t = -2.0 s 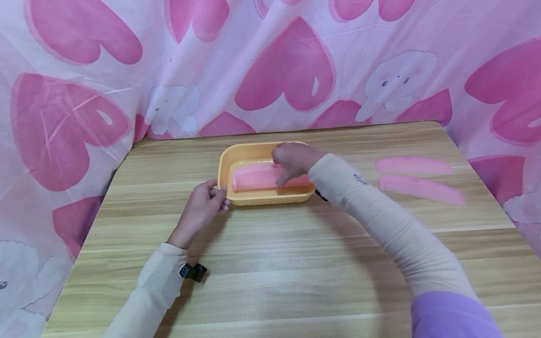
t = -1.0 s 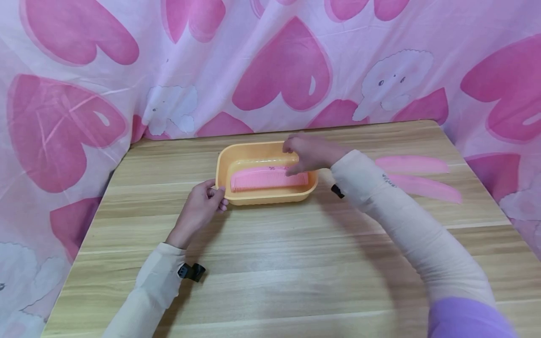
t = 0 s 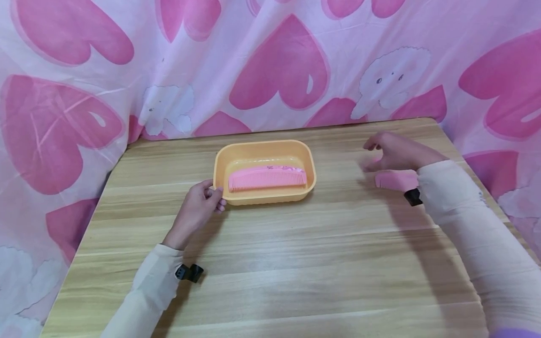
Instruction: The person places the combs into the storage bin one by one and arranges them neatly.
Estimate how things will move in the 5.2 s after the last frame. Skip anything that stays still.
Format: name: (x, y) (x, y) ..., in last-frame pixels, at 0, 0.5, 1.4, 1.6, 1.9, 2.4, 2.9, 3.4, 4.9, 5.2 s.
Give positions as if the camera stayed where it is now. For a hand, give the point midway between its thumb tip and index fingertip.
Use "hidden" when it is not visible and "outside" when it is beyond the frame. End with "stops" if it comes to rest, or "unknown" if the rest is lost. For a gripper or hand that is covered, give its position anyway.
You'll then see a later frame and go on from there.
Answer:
pink comb: (404, 181) (404, 181) (415, 185) (415, 185) (414, 185) (406, 181) (380, 168) (348, 156) (267, 165) (265, 172)
right hand: (366, 160) (405, 175) (421, 188) (421, 189) (420, 191) (411, 184) (385, 172) (353, 159) (279, 167) (274, 173)

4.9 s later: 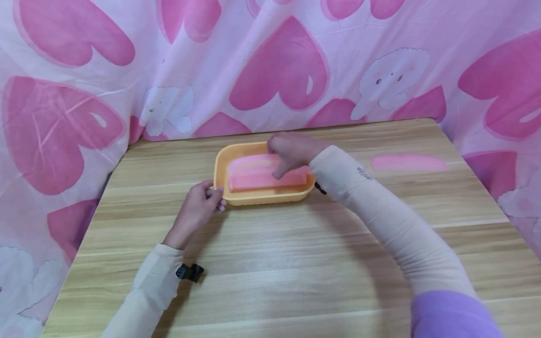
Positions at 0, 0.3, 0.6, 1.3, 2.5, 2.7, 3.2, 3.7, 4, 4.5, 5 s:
pink comb: (267, 165) (266, 172) (265, 176) stops
pink comb: (409, 162) (409, 162) (409, 162) (409, 162) (409, 162) (409, 162) (409, 162) (406, 162) (405, 165) (399, 167) (372, 152)
right hand: (279, 168) (274, 173) (273, 178) (280, 163) (385, 152) (397, 154) (412, 163) (413, 168) (412, 170) (406, 170) (378, 155)

